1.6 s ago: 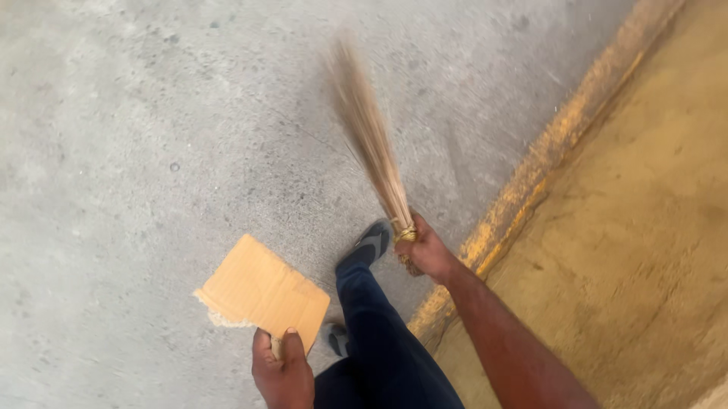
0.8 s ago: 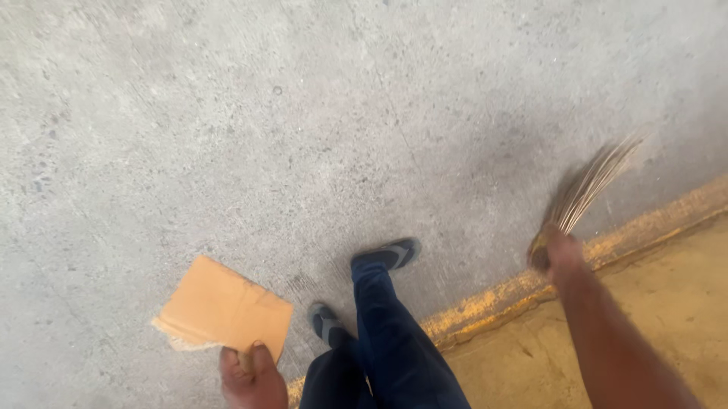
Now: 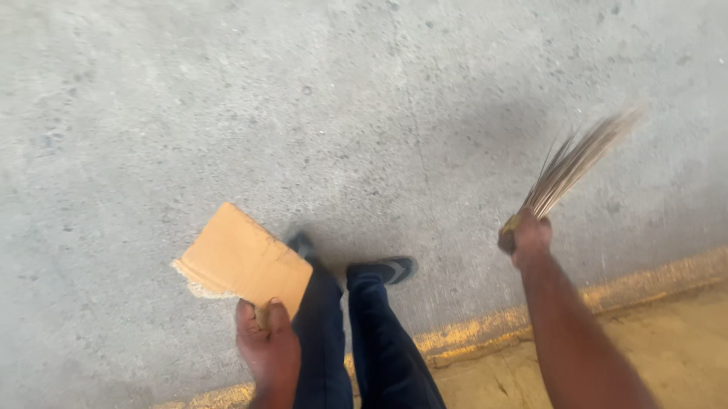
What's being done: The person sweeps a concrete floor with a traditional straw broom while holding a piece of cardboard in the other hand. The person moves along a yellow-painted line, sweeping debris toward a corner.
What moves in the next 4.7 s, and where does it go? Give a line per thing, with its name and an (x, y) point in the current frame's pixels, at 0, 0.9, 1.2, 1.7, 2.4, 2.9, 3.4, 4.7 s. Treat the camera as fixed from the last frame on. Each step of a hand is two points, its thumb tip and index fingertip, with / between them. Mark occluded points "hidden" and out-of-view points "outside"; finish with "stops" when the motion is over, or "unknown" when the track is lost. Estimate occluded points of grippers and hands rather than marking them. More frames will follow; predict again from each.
straw hand broom: (561, 178) (400, 116) (238, 195) (339, 50) outside (95, 20) outside outside
torn piece of cardboard: (243, 261) (167, 148) (120, 118) (83, 146) (78, 27) outside outside outside
left hand: (275, 303)/(270, 294) (190, 182)/(186, 178) (155, 155)/(151, 149) (118, 169)/(114, 167) (120, 48)/(113, 51) outside outside outside
right hand: (522, 213)/(520, 217) (404, 179)/(394, 191) (239, 173)/(241, 183) (335, 112)/(339, 126) outside (170, 44)/(193, 63) outside outside

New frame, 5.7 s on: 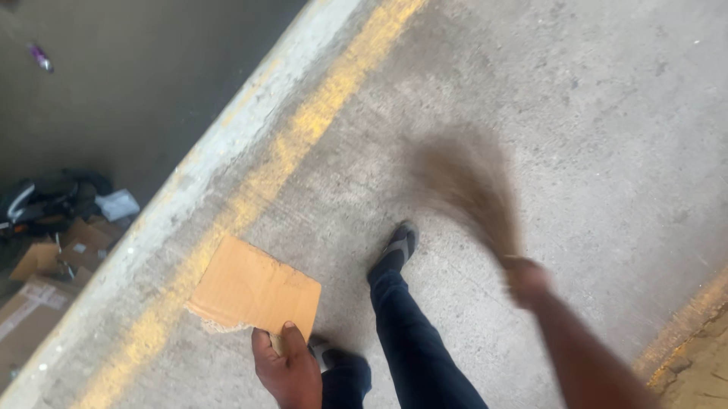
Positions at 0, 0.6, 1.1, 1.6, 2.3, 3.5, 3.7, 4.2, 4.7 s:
straw hand broom: (480, 211) (295, 155) (580, 102) (509, 15) (488, 82) (686, 292) (614, 309) outside (714, 166)
torn piece of cardboard: (255, 290) (293, 171) (307, 93) (294, 57) outside outside outside outside outside
left hand: (286, 325)/(276, 313) (325, 218)/(313, 209) (329, 137)/(320, 125) (310, 104)/(303, 88) (401, 19)/(391, 6) outside outside outside outside
right hand: (506, 256)/(505, 269) (326, 273)/(325, 258) (548, 143)/(533, 162) (514, 66)/(506, 70) (519, 141)/(514, 146) (668, 286)/(646, 298) (613, 267)/(599, 267) outside (696, 129)/(679, 159)

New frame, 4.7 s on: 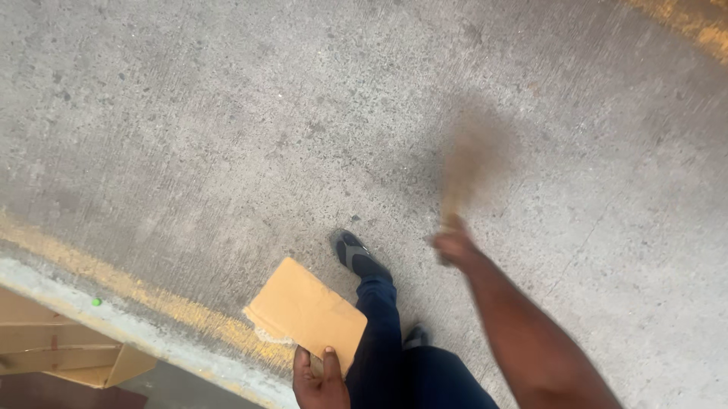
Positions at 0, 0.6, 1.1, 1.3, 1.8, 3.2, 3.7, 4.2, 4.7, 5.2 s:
straw hand broom: (463, 182) (643, 243) (433, 96) (683, 143) (516, 55) outside outside outside outside outside
torn piece of cardboard: (306, 312) (339, 248) (444, 152) (471, 130) (506, 113) outside outside outside outside outside
left hand: (328, 348)/(314, 327) (361, 292)/(356, 272) (467, 201)/(462, 188) (491, 179)/(483, 164) (522, 156)/(515, 145) (450, 13)/(439, 1) outside (324, 12)/(309, 7) outside outside
right hand: (434, 240)/(458, 220) (585, 284)/(615, 281) (496, 193)/(504, 140) (640, 233)/(683, 216) (558, 143)/(558, 104) outside/(575, 5) (533, 6)/outside (337, 7)/outside outside outside

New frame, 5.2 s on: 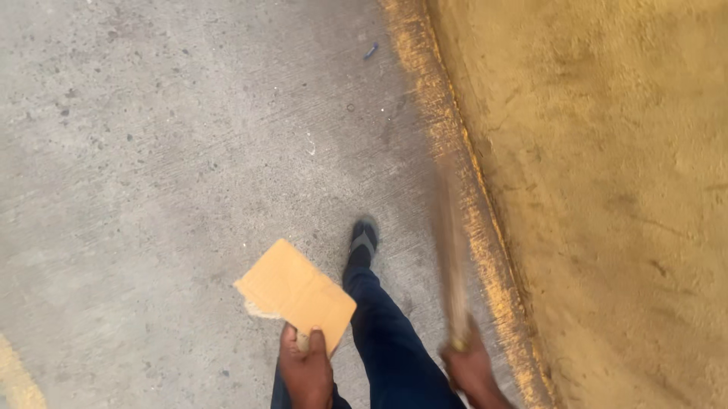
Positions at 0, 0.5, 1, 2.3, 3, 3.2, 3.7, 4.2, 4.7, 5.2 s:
straw hand broom: (452, 256) (344, 124) (314, 168) (347, 402) outside (189, 355) outside (102, 263) outside outside
torn piece of cardboard: (295, 292) (304, 280) (276, 298) outside outside outside outside outside outside outside
left hand: (316, 327)/(307, 309) (330, 313)/(320, 296) (310, 322)/(297, 308) outside outside outside outside outside outside outside
right hand: (445, 351)/(472, 318) (376, 198)/(382, 166) (345, 222)/(344, 199) (350, 366)/(357, 358) outside/(348, 400) (231, 328)/(229, 331) (282, 397)/(291, 390) (123, 272)/(136, 270) outside outside

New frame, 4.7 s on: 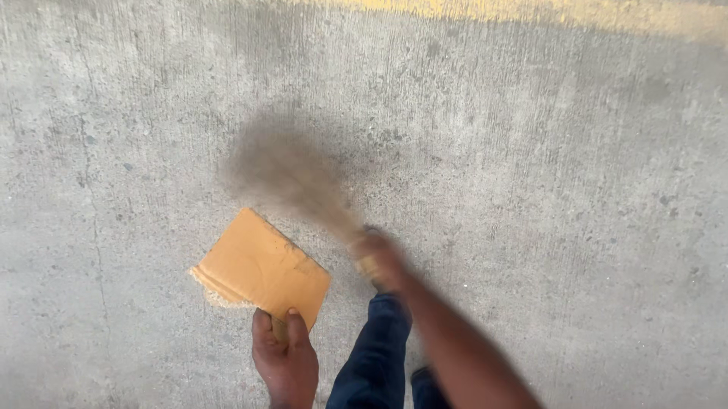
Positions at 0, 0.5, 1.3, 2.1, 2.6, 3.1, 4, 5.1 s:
straw hand broom: (313, 199) (406, 162) (507, 103) outside outside (589, 147) outside outside
torn piece of cardboard: (262, 267) (291, 262) (387, 202) (497, 242) (514, 256) (488, 228) (678, 152) outside
left hand: (292, 310)/(288, 298) (317, 305)/(311, 293) (390, 232)/(385, 218) (498, 264)/(489, 250) (520, 283)/(504, 270) (503, 265)/(495, 251) (683, 200)/(660, 184) outside
right hand: (357, 251)/(361, 244) (413, 248)/(400, 245) (497, 180)/(475, 190) (688, 206)/(669, 208) outside/(718, 107) (624, 222)/(610, 220) outside/(723, 347) outside

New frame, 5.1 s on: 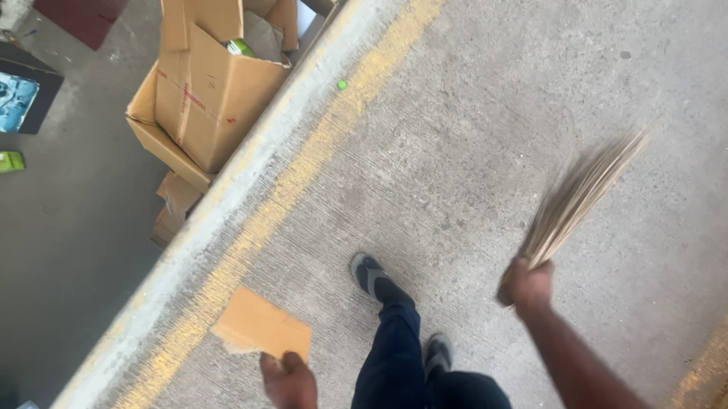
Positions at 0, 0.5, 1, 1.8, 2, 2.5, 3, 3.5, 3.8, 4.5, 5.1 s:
straw hand broom: (569, 210) (269, 191) (516, 96) (443, 90) (391, 106) (540, 52) (683, 108) (581, 269) outside (646, 158) (574, 367)
torn piece of cardboard: (263, 325) (232, 305) (267, 249) (307, 169) (325, 124) (360, 99) (434, 14) outside outside (652, 25) (707, 109)
left hand: (286, 354)/(271, 343) (259, 331)/(245, 323) (293, 273)/(278, 264) (334, 193)/(317, 188) (349, 154)/(333, 148) (382, 125)/(363, 121) (446, 51)/(432, 45) (553, 4)/outside outside (642, 33)/(636, 33) (696, 113)/(691, 112)
right hand: (516, 258)/(526, 259) (310, 239)/(321, 217) (486, 137)/(493, 146) (464, 134)/(447, 152) (438, 138)/(435, 141) (549, 106)/(540, 116) (669, 138)/(678, 151) (578, 226)/(567, 254) (619, 24)/(627, 30) (599, 150)/(604, 160) (555, 307)/(548, 327)

